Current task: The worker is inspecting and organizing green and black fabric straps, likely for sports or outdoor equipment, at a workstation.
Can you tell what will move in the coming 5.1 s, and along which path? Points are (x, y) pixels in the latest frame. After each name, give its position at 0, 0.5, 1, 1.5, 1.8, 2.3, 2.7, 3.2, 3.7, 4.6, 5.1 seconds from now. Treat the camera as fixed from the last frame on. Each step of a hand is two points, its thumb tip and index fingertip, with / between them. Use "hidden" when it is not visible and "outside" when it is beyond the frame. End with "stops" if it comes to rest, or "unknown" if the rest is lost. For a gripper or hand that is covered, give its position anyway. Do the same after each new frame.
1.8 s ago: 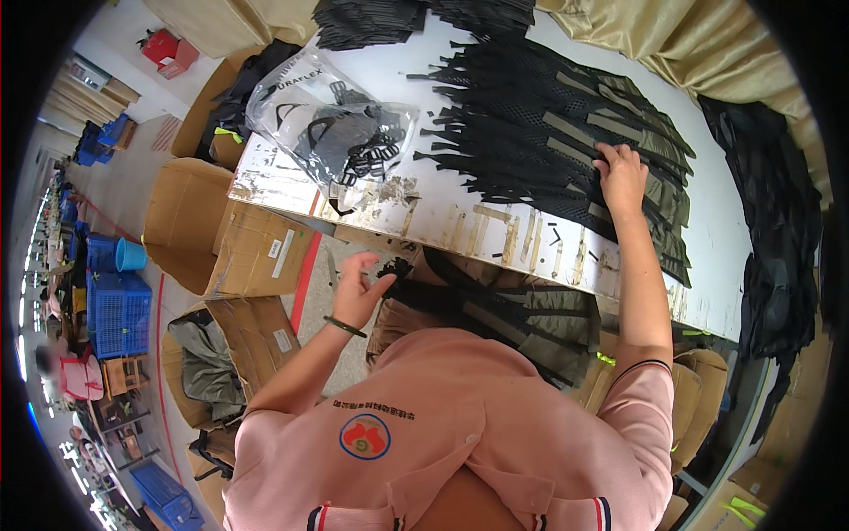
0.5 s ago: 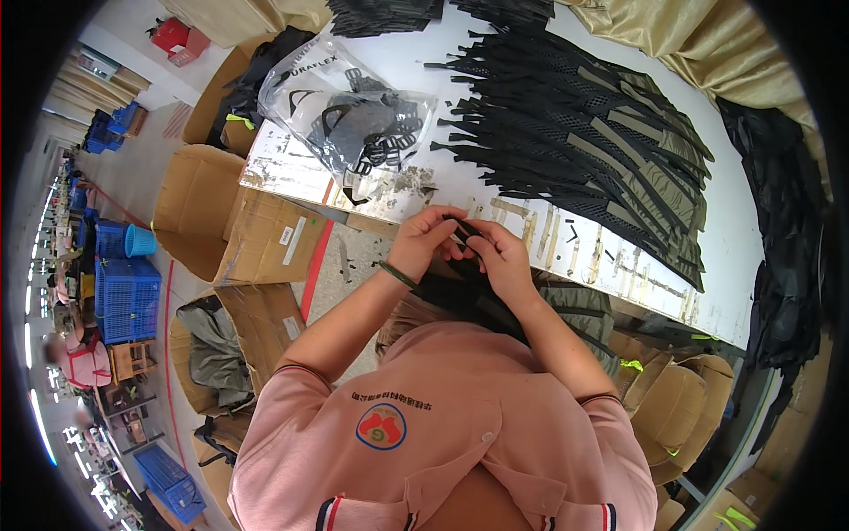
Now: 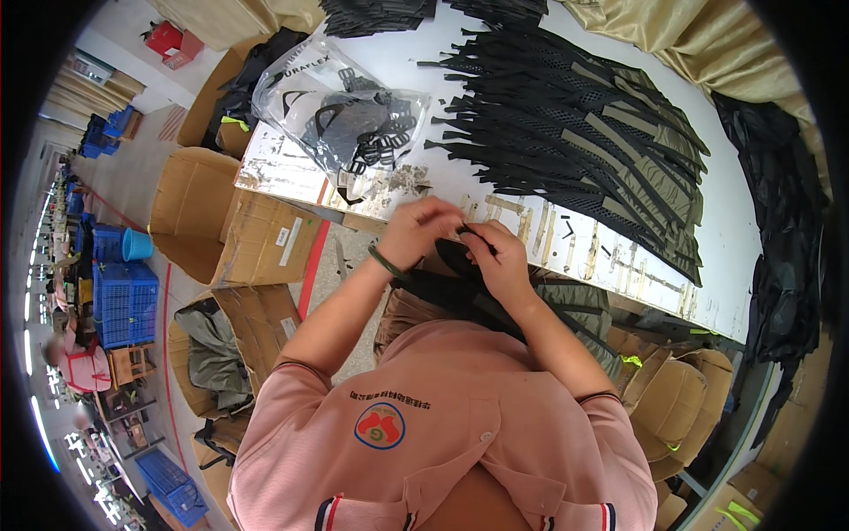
black and green mesh strap: (475, 279) (480, 282) (485, 287) (487, 288) (489, 289) (485, 291) (491, 296) (489, 299) (498, 296) hidden hidden
black and green mesh strap: hidden hidden hidden hidden hidden hidden hidden hidden hidden (521, 261) (500, 290)
black plastic buckle: hidden (392, 155) (470, 237) (468, 246) (476, 243) (479, 245) (489, 249) (490, 255) hidden hidden hidden
left hand: (452, 215)/(455, 207) (396, 170)/(391, 157) (458, 223)/(465, 228) (464, 233)/(464, 241) (467, 228)/(466, 235) (483, 232)/(478, 232) (487, 242)/(479, 239) (490, 267)/(488, 248) (422, 289)/(416, 268) (476, 191)/(483, 192) (476, 231)/(475, 227)
right hand: (470, 240)/(466, 230) (466, 248)/(463, 242) (485, 245)/(479, 243) (480, 257)/(476, 251) (486, 249)/(482, 244) (488, 255)/(489, 247) (488, 262)/(502, 252) (509, 243)/(511, 242) (581, 187)/(585, 179) (581, 336)/(574, 332) (488, 252)/(487, 238)

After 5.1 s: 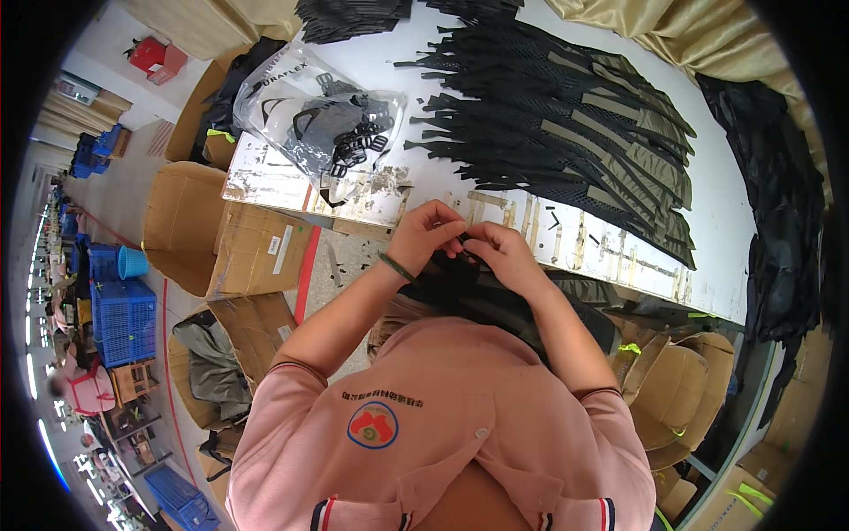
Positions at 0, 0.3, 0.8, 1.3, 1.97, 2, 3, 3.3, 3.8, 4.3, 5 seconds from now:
black and green mesh strap: (487, 284) (473, 283) (471, 283) (477, 278) (473, 289) (473, 290) (465, 291) (470, 289) (469, 289) (478, 289) (496, 281)
black plastic buckle: hidden hidden (376, 143) (424, 183) (461, 235) (461, 235) (459, 244) (462, 240) (467, 232) (482, 234) hidden
left hand: (458, 227)/(457, 223) (442, 240)/(446, 229) (386, 148)/(375, 140) (424, 179)/(425, 179) (454, 218)/(464, 227) (454, 217)/(464, 226) (457, 227)/(462, 235) (453, 221)/(458, 230) (467, 218)/(466, 222) (476, 237)/(471, 230) (474, 278)/(475, 261)
right hand: (473, 248)/(470, 234) (456, 248)/(453, 239) (446, 252)/(443, 243) (469, 236)/(467, 232) (472, 246)/(468, 242) (472, 246)/(469, 241) (470, 258)/(472, 254) (473, 249)/(472, 241) (481, 244)/(475, 237) (475, 246)/(492, 237) (489, 231)/(484, 235)

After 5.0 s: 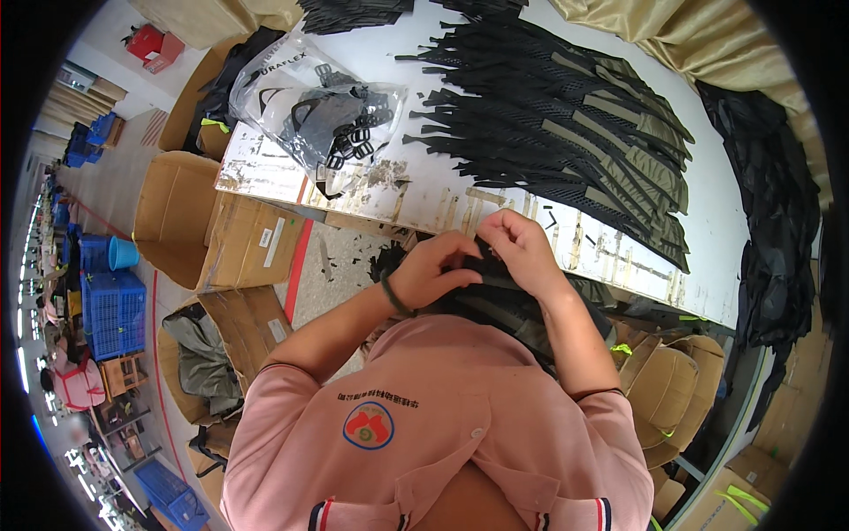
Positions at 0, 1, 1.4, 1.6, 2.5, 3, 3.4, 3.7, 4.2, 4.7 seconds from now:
black and green mesh strap: hidden (502, 260) (473, 276) (468, 278) (471, 280) (471, 279) (471, 280) (469, 281) (475, 283) (478, 283)
black plastic buckle: hidden hidden hidden (359, 148) (445, 223) (450, 234) (457, 231) (460, 227) (474, 231) (473, 242)
left hand: (472, 277)/(473, 260) (434, 178)/(447, 182) (441, 202)/(450, 193) (371, 152)/(361, 140) (441, 220)/(453, 207) (448, 226)/(457, 217) (445, 221)/(452, 215) (455, 219)/(453, 221) (463, 235)/(460, 226) (463, 258)/(469, 243)
right hand: (488, 229)/(483, 233) (558, 317)/(556, 309) (454, 230)/(449, 216) (438, 234)/(434, 228) (472, 227)/(461, 229) (460, 245)/(457, 243) (463, 242)/(458, 226) (472, 241)/(466, 230) (469, 247)/(483, 232) (480, 230)/(476, 231)

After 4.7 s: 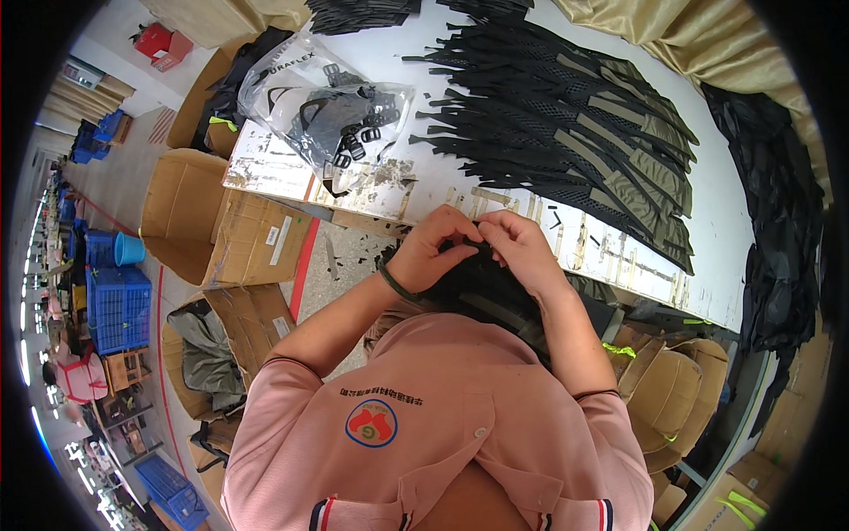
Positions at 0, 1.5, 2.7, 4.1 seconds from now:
black and green mesh strap: hidden (505, 270) (479, 277) (484, 280)
black plastic buckle: hidden hidden (372, 132) (459, 230)
left hand: (468, 255)/(475, 240) (459, 208)/(460, 195) (378, 139)/(367, 129) (458, 214)/(473, 214)
right hand: (486, 227)/(482, 229) (516, 258)/(523, 231) (454, 237)/(449, 233) (472, 241)/(466, 238)

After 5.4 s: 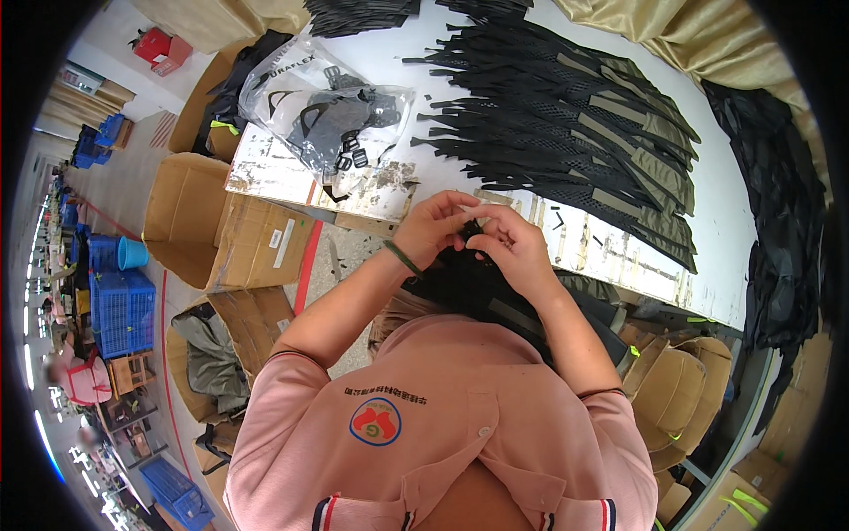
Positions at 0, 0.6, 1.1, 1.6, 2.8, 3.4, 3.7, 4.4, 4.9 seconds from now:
black and green mesh strap: hidden hidden hidden hidden hidden (577, 127) (566, 157) (504, 269) (477, 277)
black plastic buckle: (470, 231) (480, 228) (490, 229) (494, 229) hidden hidden hidden hidden hidden
left hand: (469, 216)/(478, 210) (477, 217)/(473, 216) (479, 231)/(481, 226) (481, 248)/(484, 235) (449, 266)/(436, 261) (429, 252)/(425, 249) (481, 183)/(495, 193) (455, 210)/(453, 210) (438, 214)/(435, 215)
right hand: (477, 241)/(476, 228) (486, 241)/(494, 229) (485, 242)/(507, 230) (486, 242)/(506, 235) (488, 301)/(499, 302) (607, 148)/(606, 140) (602, 190)/(598, 183) (507, 254)/(509, 240) (450, 230)/(446, 223)

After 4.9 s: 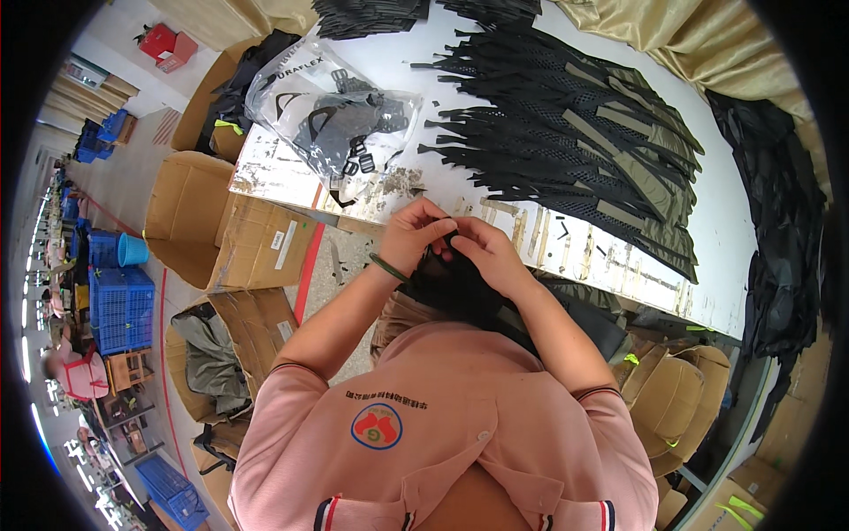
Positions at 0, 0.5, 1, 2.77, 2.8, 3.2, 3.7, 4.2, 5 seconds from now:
black and green mesh strap: (483, 287) (499, 293) (542, 285) (491, 295) (490, 295) (492, 296) (479, 316) (469, 313) (479, 308)
black plastic buckle: hidden (368, 167) (384, 169) (473, 238) (473, 238) hidden hidden hidden hidden
left hand: (446, 223)/(443, 223) (380, 181)/(370, 162) (388, 178)/(389, 166) (463, 248)/(467, 233) (463, 248)/(467, 233) (468, 261)/(476, 260) (462, 284)/(461, 275) (449, 283)/(456, 283) (453, 316)/(457, 312)
right hand: (458, 239)/(453, 232) (456, 233)/(458, 227) (488, 217)/(487, 225) (485, 240)/(478, 239) (486, 239)/(478, 239) (490, 231)/(481, 232) (464, 251)/(459, 255) (467, 247)/(459, 249) (468, 252)/(459, 247)

